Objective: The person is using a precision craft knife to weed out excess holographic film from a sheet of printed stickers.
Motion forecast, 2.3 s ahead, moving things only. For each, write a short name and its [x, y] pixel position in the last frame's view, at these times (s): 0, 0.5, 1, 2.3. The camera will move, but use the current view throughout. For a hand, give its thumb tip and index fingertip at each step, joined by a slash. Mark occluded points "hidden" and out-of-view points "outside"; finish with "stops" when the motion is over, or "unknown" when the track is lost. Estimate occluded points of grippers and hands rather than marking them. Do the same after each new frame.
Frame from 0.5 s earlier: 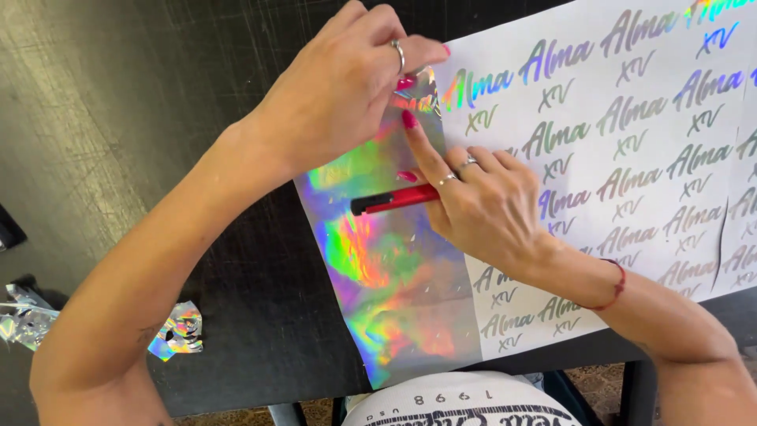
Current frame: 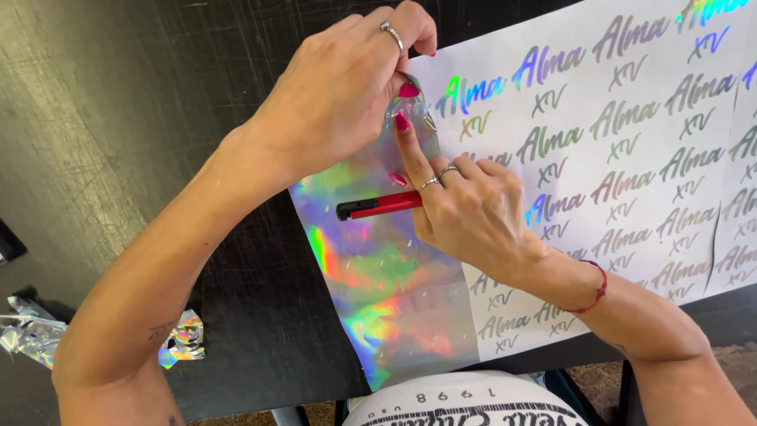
left hand: [385, 76]/[414, 59] [371, 74]/[423, 58] [381, 87]/[445, 41] [365, 103]/[434, 46]

